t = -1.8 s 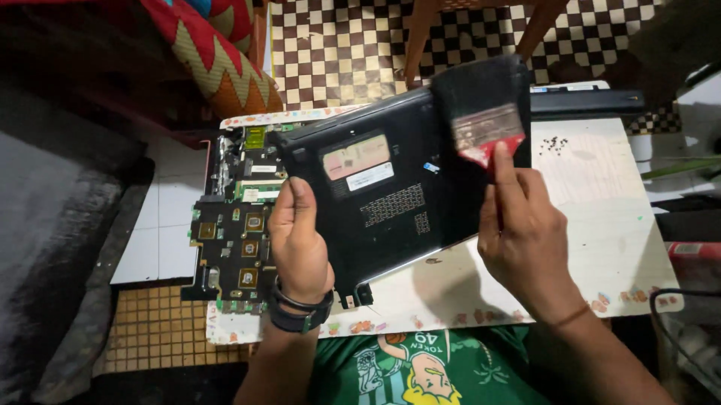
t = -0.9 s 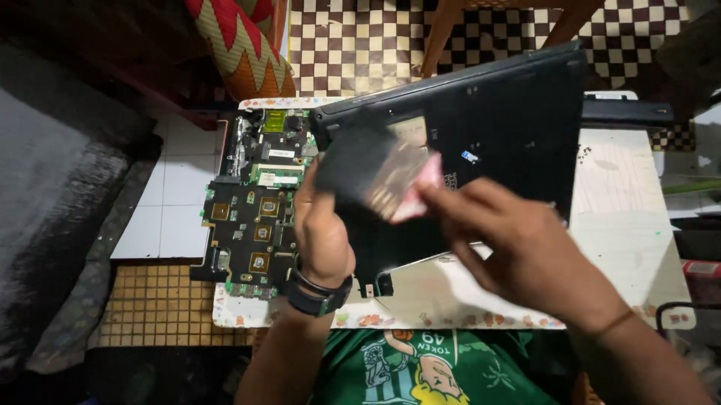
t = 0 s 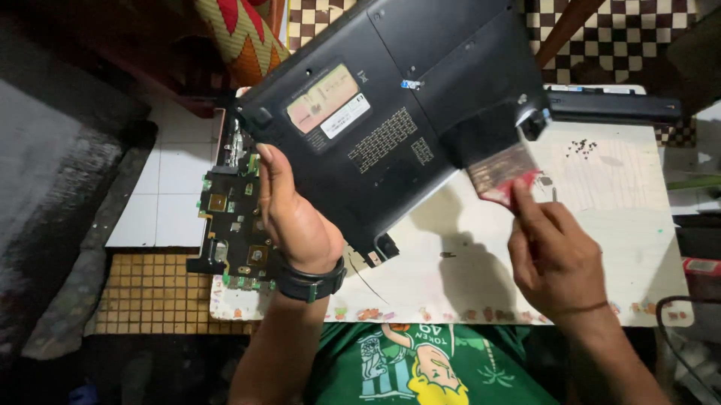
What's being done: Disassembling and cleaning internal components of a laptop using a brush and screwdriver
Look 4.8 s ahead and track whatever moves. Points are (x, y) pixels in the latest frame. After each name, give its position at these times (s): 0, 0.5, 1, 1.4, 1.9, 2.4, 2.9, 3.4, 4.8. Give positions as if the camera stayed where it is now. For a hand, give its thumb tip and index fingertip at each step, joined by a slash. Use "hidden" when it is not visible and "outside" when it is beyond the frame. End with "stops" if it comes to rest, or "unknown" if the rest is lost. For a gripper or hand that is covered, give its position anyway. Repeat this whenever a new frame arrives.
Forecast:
black laptop bottom case: (394, 118) (387, 122) (383, 134) (394, 141) (398, 151) (411, 151) (421, 154) (444, 139) (393, 130)
red-handled paintbrush: (507, 182) (441, 246) (499, 186) (458, 200) (488, 179) (567, 87) (507, 108) (410, 178) (593, 77)
left hand: (272, 157)/(267, 143) (260, 161)/(255, 144) (255, 172)/(259, 148) (264, 178)/(268, 159) (272, 182)/(279, 159) (284, 184)/(296, 198) (308, 190)/(319, 226) (328, 193)/(342, 228) (262, 187)/(291, 208)
right hand: (507, 254)/(499, 214) (498, 280)/(484, 266) (519, 245)/(501, 204) (513, 235)/(493, 207) (515, 228)/(497, 181) (556, 154)/(555, 128) (536, 167)/(526, 102) (482, 225)/(447, 150) (627, 124)/(617, 76)

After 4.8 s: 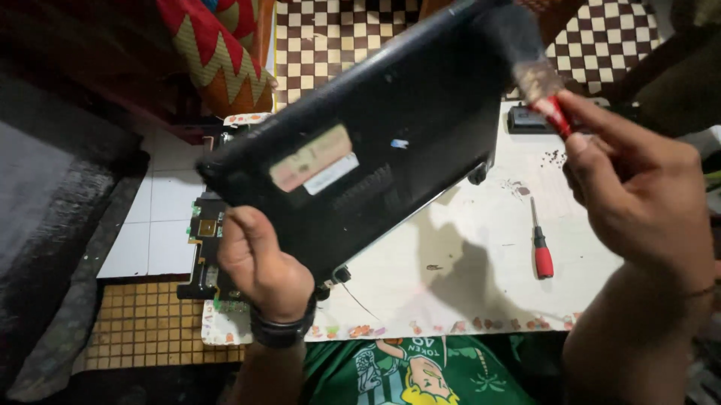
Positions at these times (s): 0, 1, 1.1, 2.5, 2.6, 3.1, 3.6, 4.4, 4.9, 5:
black laptop bottom case: (366, 152) (306, 120) (309, 121) (341, 109) (349, 112) (375, 124) (372, 137) (387, 144) (386, 163) (385, 172)
red-handled paintbrush: (543, 96) (480, 172) (420, 236) (434, 292) (429, 291) (446, 233) (496, 144) (457, 166) (434, 211) (476, 188)
left hand: (243, 212)/(273, 231) (175, 209)/(171, 182) (180, 205)/(177, 186) (253, 172)/(265, 147) (259, 171)/(281, 168) (275, 180)/(294, 207) (277, 190)/(290, 230) (295, 198)/(306, 232) (279, 202)/(298, 194) (271, 205)/(282, 188)
right hand: (577, 137)/(564, 93) (504, 224)/(489, 185) (469, 270)/(443, 233) (481, 340)/(437, 291) (487, 312)/(448, 278) (488, 278)/(465, 239) (494, 210)/(491, 188) (490, 202)/(483, 160) (476, 247)/(461, 199) (500, 227)/(494, 184)

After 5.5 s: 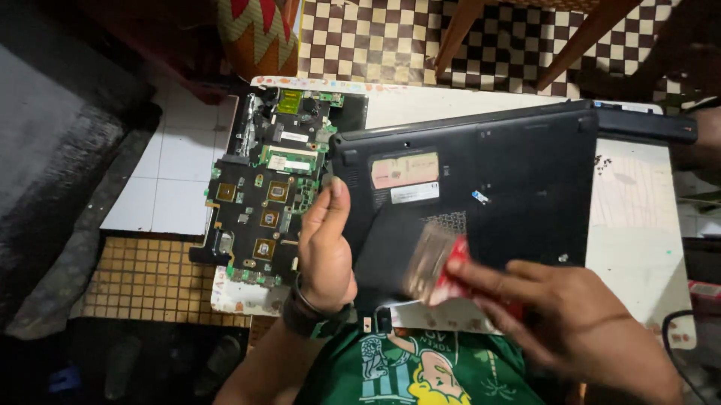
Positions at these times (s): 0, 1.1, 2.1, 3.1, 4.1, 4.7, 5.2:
black laptop bottom case: (464, 208) (483, 212) (428, 186) (388, 140) (390, 107) (390, 113) (377, 119)
red-handled paintbrush: (443, 268) (445, 216) (606, 127) (564, 169) (430, 291) (454, 250) (573, 161)
left hand: (338, 191)/(348, 177) (370, 200)/(391, 181) (303, 194)/(305, 234) (239, 179)/(245, 145) (258, 167)/(252, 143) (263, 174)/(259, 148) (248, 179)/(247, 148)
right hand: (507, 281)/(477, 256) (500, 255)/(474, 192) (602, 196)/(606, 153) (579, 223)/(575, 182) (480, 323)/(459, 276) (496, 283)/(482, 241) (568, 218)/(573, 201)

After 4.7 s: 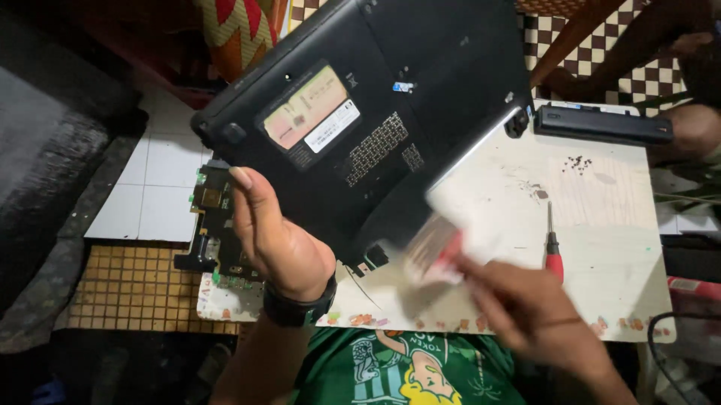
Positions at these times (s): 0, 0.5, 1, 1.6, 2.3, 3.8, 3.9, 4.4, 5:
black laptop bottom case: (372, 118) (358, 125) (361, 105) (389, 109) (372, 99) (370, 110) (372, 117) (367, 117) (392, 125)
red-handled paintbrush: (439, 253) (551, 163) (523, 193) (458, 273) (445, 284) (436, 253) (517, 181) (513, 188) (546, 140)
left hand: (245, 181)/(242, 155) (229, 186)/(228, 155) (220, 176)/(214, 145) (239, 165)/(235, 143) (228, 162)/(222, 143) (245, 185)/(276, 176) (245, 188)/(252, 167) (249, 199)/(267, 191) (277, 206)/(305, 224)
right hand: (480, 285)/(466, 243) (548, 218)/(553, 202) (525, 242)/(520, 204) (488, 310)/(459, 281) (487, 301)/(468, 268) (502, 279)/(479, 244) (532, 243)/(529, 200) (536, 238)/(537, 194) (545, 214)/(548, 169)

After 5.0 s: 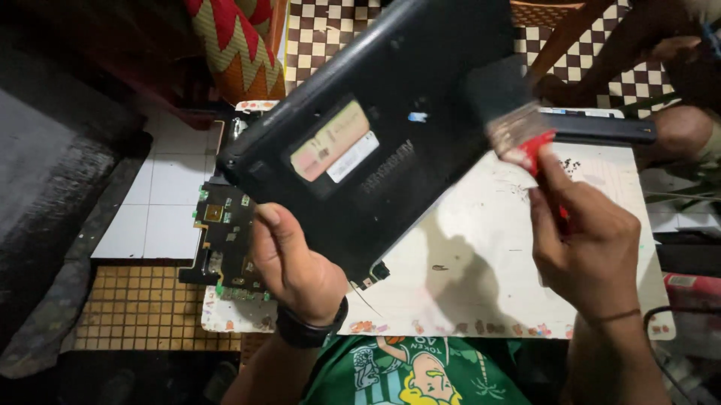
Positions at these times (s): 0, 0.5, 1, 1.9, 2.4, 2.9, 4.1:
black laptop bottom case: (377, 135) (402, 144) (409, 143) (432, 151) (430, 166) (327, 115) (365, 105)
red-handled paintbrush: (525, 143) (464, 172) (451, 169) (546, 117) (605, 108) (521, 221) (567, 227)
left hand: (271, 214)/(299, 230) (294, 206)/(314, 236) (317, 214)/(324, 202) (335, 227)/(344, 253) (310, 231)/(325, 242) (187, 209)/(181, 168) (228, 198)/(246, 178)
right hand: (529, 214)/(528, 171) (509, 210)/(500, 170) (487, 232)/(473, 178) (559, 190)/(562, 131) (616, 162)/(632, 113) (571, 243)/(552, 213) (523, 273)/(509, 268)

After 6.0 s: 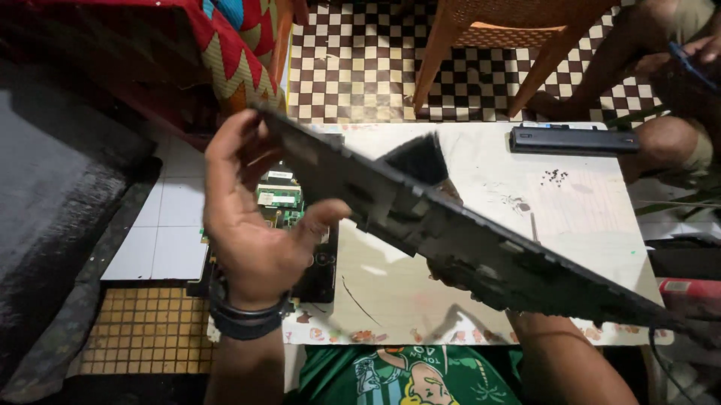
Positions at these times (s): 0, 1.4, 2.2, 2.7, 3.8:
black laptop bottom case: (462, 242) (374, 157) (438, 187) (428, 191) (403, 174)
red-handled paintbrush: (434, 180) (480, 202) (517, 246) (523, 239) (483, 262)
left hand: (341, 209)/(252, 118) (302, 210)/(290, 188) (360, 227)/(348, 205) (348, 227)/(338, 206) (310, 219)/(308, 214)
right hand: outside (540, 272)/(547, 240) (534, 274)/(531, 249) (579, 274)/(550, 235) (552, 303)/(518, 311)

